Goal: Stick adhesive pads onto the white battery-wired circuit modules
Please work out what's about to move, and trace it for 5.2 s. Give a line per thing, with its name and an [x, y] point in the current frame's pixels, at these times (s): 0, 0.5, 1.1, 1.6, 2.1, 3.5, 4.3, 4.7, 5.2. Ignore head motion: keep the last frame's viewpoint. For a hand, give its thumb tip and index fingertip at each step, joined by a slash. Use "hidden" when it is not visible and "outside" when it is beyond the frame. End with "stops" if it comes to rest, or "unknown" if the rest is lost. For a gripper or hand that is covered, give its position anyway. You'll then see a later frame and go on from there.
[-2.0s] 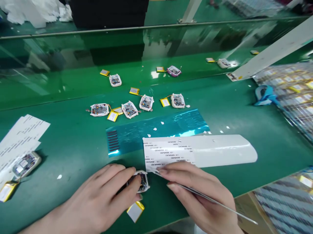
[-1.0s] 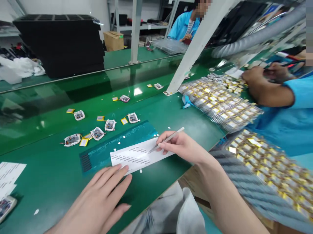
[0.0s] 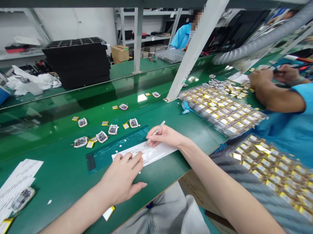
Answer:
metal tweezers: [155, 133] [153, 149] [127, 171] [127, 171] [127, 159] [131, 166] [107, 149] stops
left hand: [145, 183]/[143, 162] [101, 183]/[110, 176] [108, 195]/[107, 193] [107, 195]/[108, 192] [107, 195]/[111, 191] [105, 197]/[114, 186] [85, 169]/[99, 162] [87, 170]/[101, 164] [84, 171]/[102, 161]
right hand: [146, 140]/[145, 140] [138, 155]/[141, 156] [112, 179]/[113, 182] [111, 180]/[112, 183] [113, 163]/[115, 163] [120, 171]/[125, 173] [96, 159]/[102, 157] stops

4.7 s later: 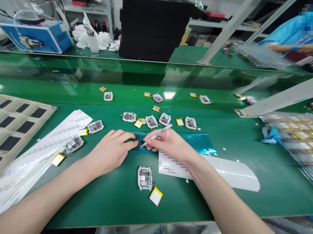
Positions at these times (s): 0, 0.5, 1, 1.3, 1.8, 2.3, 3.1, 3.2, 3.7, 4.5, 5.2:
metal tweezers: [156, 136] [158, 137] [158, 141] [160, 138] [157, 138] [172, 160] [167, 164] stops
left hand: [124, 145]/[137, 146] [121, 144]/[138, 144] [123, 145]/[139, 144] [125, 145]/[139, 144] [122, 146]/[138, 144] [136, 162]/[144, 163] [142, 186]/[141, 186] stops
right hand: [141, 142]/[144, 142] [145, 142]/[145, 142] [145, 147]/[146, 147] [146, 142]/[147, 142] [143, 143]/[145, 145] [157, 171]/[160, 169] [157, 177]/[156, 176] stops

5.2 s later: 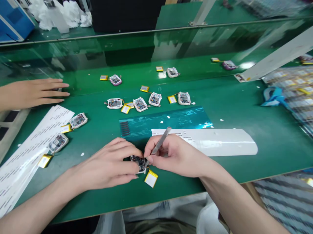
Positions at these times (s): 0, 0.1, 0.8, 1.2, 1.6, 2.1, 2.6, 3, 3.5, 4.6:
metal tweezers: [157, 146] [158, 146] [172, 137] [215, 145] [197, 141] [201, 166] [206, 154] [191, 141] [192, 143] [197, 144]
white circuit module with battery: [138, 164] [139, 164] [139, 163] [141, 169] [73, 80] [32, 66] stops
purple-edged circuit module with battery: [115, 79] [115, 79] [115, 79] [115, 79] [115, 79] [115, 79] [115, 79] [95, 82] [117, 159] [154, 165]
left hand: [138, 172]/[137, 172] [138, 172]/[136, 173] [137, 173]/[140, 174] [138, 171]/[144, 159] [81, 90]/[79, 82] [157, 124]/[146, 127] [115, 118]/[98, 127] [100, 81]/[96, 75] [102, 157]/[115, 136] [150, 173]/[156, 159]
right hand: [149, 160]/[147, 160] [148, 161]/[147, 160] [155, 148]/[158, 145] [187, 131]/[182, 129] [188, 133]/[180, 126] [183, 150]/[180, 150] [194, 141]/[186, 138] [184, 132]/[178, 115] [185, 133]/[174, 125] [175, 140]/[169, 138]

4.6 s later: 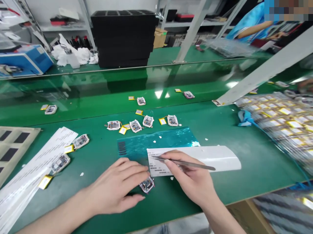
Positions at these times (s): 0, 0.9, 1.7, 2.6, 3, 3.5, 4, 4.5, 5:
metal tweezers: [184, 163] [163, 174] [158, 187] [153, 191] [153, 194] [157, 190] [159, 193] [153, 192] [165, 169]
left hand: [145, 193]/[150, 178] [144, 187]/[147, 182] [143, 187]/[148, 183] [147, 188]/[146, 184] [150, 191]/[146, 185] [148, 189]/[147, 186] [150, 190]/[145, 188] [148, 189]/[144, 189] [151, 192]/[146, 182]
right hand: [165, 159]/[160, 158] [158, 170]/[148, 168] [157, 176]/[151, 177] [156, 177]/[152, 178] [159, 181]/[152, 178] [160, 177]/[153, 173] [167, 177]/[154, 178] [157, 180]/[151, 176] [154, 174]/[149, 175]

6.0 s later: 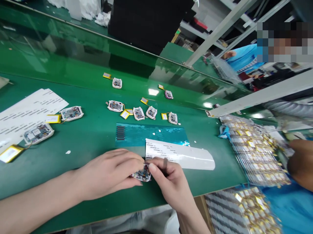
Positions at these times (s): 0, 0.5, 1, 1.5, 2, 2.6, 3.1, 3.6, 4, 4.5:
metal tweezers: [165, 166] [167, 164] [165, 166] [160, 166] [193, 180] [208, 179] [197, 143] [188, 140] [203, 142] [173, 162]
purple-edged circuit module with battery: [142, 172] [143, 173] [143, 175] [144, 178] [138, 168] [136, 167] hidden hidden hidden [136, 166]
left hand: [142, 178]/[141, 174] [144, 183]/[141, 173] [143, 185]/[142, 173] [143, 184]/[139, 178] [139, 172]/[141, 169] [130, 168]/[137, 166] [155, 167]/[165, 157] [155, 166]/[164, 154] [157, 164]/[168, 155] [128, 168]/[133, 159]
right hand: [147, 162]/[143, 174] [153, 161]/[150, 180] [147, 166]/[142, 174] [146, 164]/[149, 179] [185, 170]/[167, 174] [192, 170]/[178, 163] [185, 141]/[179, 144] [177, 140]/[174, 143] [202, 142]/[179, 143] [156, 158]/[149, 164]

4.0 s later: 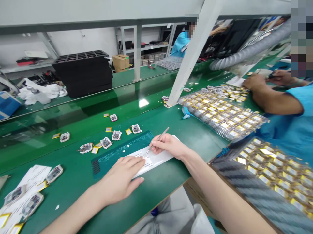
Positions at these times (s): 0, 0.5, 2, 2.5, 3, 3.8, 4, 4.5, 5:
metal tweezers: [158, 138] [138, 170] [169, 142] [115, 153] [111, 151] [148, 163] [149, 167] [143, 169] [136, 175]
purple-edged circuit module with battery: hidden [118, 188] hidden [117, 188] [117, 188] [120, 187] [110, 178] [104, 181] [113, 186]
left hand: [139, 176]/[146, 163] [115, 194]/[115, 184] [150, 173]/[149, 159] [90, 167]/[101, 167] [94, 170]/[106, 169] [120, 200]/[123, 184] [105, 188]/[112, 179] [95, 187]/[111, 175] [114, 192]/[118, 177]
right hand: [151, 142]/[150, 147] [121, 174]/[124, 181] [159, 140]/[157, 143] [103, 160]/[109, 162] [97, 162]/[106, 162] [137, 164]/[140, 164] [137, 167]/[140, 169] [132, 169]/[134, 172] [121, 177]/[123, 181]

